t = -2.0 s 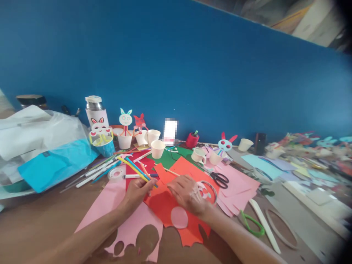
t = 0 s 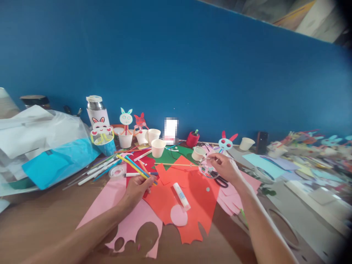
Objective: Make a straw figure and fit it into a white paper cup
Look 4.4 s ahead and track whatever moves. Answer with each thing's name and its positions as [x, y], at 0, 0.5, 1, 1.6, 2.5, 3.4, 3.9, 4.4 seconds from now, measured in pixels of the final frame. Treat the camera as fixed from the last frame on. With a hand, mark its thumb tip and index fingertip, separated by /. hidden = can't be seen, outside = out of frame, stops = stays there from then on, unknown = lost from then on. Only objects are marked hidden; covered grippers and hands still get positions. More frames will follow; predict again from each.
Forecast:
bunch of yellow, blue and orange straws: [139, 169] [139, 169] [139, 169] [139, 169] [137, 168] [133, 165] [122, 157] [127, 162]
thin white tape ring: [208, 167] [207, 175] [201, 172] [186, 160] [174, 171] stops
wooden stick with paper bunny face: [192, 166] [187, 171] [185, 170] [179, 168] [177, 165] [175, 162] stops
white glue stick: [181, 197] [181, 197] [181, 197] [181, 197] [181, 197] [181, 197] [180, 188] [152, 168]
left hand: [154, 177]/[153, 185] [155, 176]/[153, 185] [154, 176]/[153, 185] [154, 176]/[155, 182] [152, 175]/[152, 182] [150, 171]/[150, 179] [141, 163]/[139, 173] [143, 168]/[142, 177]
right hand: [212, 160]/[208, 158] [210, 164]/[207, 165] [206, 163]/[202, 162] [194, 160]/[195, 156] [183, 166]/[183, 163] [180, 172]/[176, 169] [184, 191]/[183, 185] [156, 167]/[158, 168]

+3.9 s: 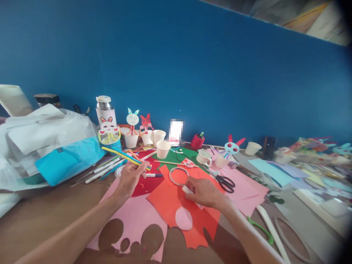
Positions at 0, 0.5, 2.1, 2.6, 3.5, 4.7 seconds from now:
bunch of yellow, blue and orange straws: [129, 158] [134, 162] [104, 149] [99, 148] [127, 162] [128, 160]
white glue stick: [188, 191] [160, 169] [164, 170] stops
small clear tape roll: [119, 172] [119, 172] [119, 172] [123, 173] [142, 187] [144, 188]
left hand: [147, 164]/[146, 174] [149, 169]/[148, 178] [124, 151]/[125, 154] [121, 149]/[122, 152] [147, 166]/[143, 173] [148, 166]/[147, 172]
right hand: [190, 194]/[188, 189] [162, 168]/[164, 169] [135, 174]/[135, 176] [137, 176]/[133, 175] [159, 178]/[154, 178] [151, 196]/[149, 188]

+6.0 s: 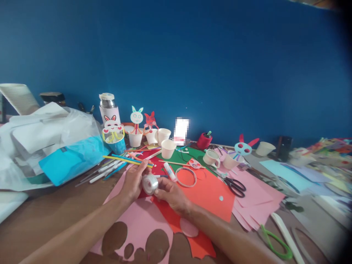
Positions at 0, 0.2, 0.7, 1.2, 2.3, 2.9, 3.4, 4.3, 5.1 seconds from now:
bunch of yellow, blue and orange straws: [130, 160] [130, 161] [140, 153] [139, 152] [140, 151] stops
small clear tape roll: [150, 184] [149, 184] [155, 178] [155, 178] [154, 174] [158, 172] [159, 176] [157, 178] [160, 178]
left hand: [149, 162]/[149, 167] [149, 162]/[149, 169] [160, 155]/[158, 165] [159, 156]/[158, 168] [156, 154]/[156, 163] [158, 154]/[159, 160] [160, 155]/[158, 168] [159, 153]/[157, 167] [162, 156]/[164, 162]
right hand: [155, 193]/[153, 187] [152, 195]/[151, 187] [159, 178]/[159, 181] [156, 181]/[156, 182] [155, 183]/[155, 179] [161, 176]/[160, 178] [161, 178]/[160, 179] [160, 181]/[158, 181] [163, 181]/[162, 180]

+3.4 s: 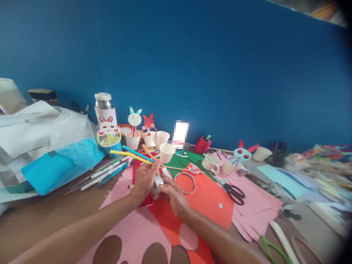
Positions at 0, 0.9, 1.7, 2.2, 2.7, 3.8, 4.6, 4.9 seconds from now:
left hand: [159, 161]/[157, 175] [158, 159]/[156, 174] [161, 163]/[163, 169] [159, 161]/[159, 176] [159, 161]/[161, 171] [158, 158]/[156, 171] [161, 162]/[158, 174] [160, 161]/[159, 170]
right hand: [160, 186]/[159, 187] [158, 190]/[157, 189] [161, 189]/[160, 188] [162, 188]/[160, 187] [165, 188]/[162, 186] [161, 188]/[159, 186] [162, 192]/[159, 188] [162, 194]/[158, 189]

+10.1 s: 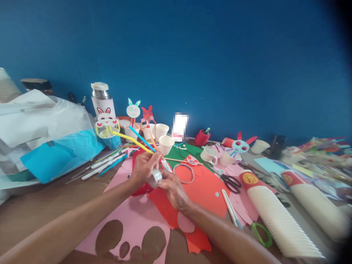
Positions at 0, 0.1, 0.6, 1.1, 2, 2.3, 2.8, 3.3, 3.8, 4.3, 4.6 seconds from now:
bunch of yellow, blue and orange straws: [144, 142] [144, 142] [146, 143] [145, 142] [138, 141] [134, 141] [132, 140] [141, 148] [136, 143] [135, 143] [139, 150]
small clear tape roll: [155, 177] [156, 178] [156, 180] [155, 178] [153, 173] [154, 169] [153, 176] [157, 179] [154, 175] [155, 174] [157, 177]
left hand: [161, 152]/[158, 166] [162, 153]/[158, 167] [162, 154]/[158, 168] [161, 153]/[158, 166] [157, 149]/[158, 158] [152, 144]/[155, 153] [156, 146]/[156, 163] [162, 154]/[163, 165] [157, 151]/[158, 163] [155, 150]/[158, 157] [159, 156]/[159, 166]
right hand: [160, 184]/[157, 181] [159, 184]/[157, 181] [162, 189]/[157, 183] [158, 186]/[156, 181] [156, 180]/[155, 177] [157, 179]/[156, 173] [158, 183]/[156, 179] [159, 176]/[160, 182] [159, 182]/[157, 179] stops

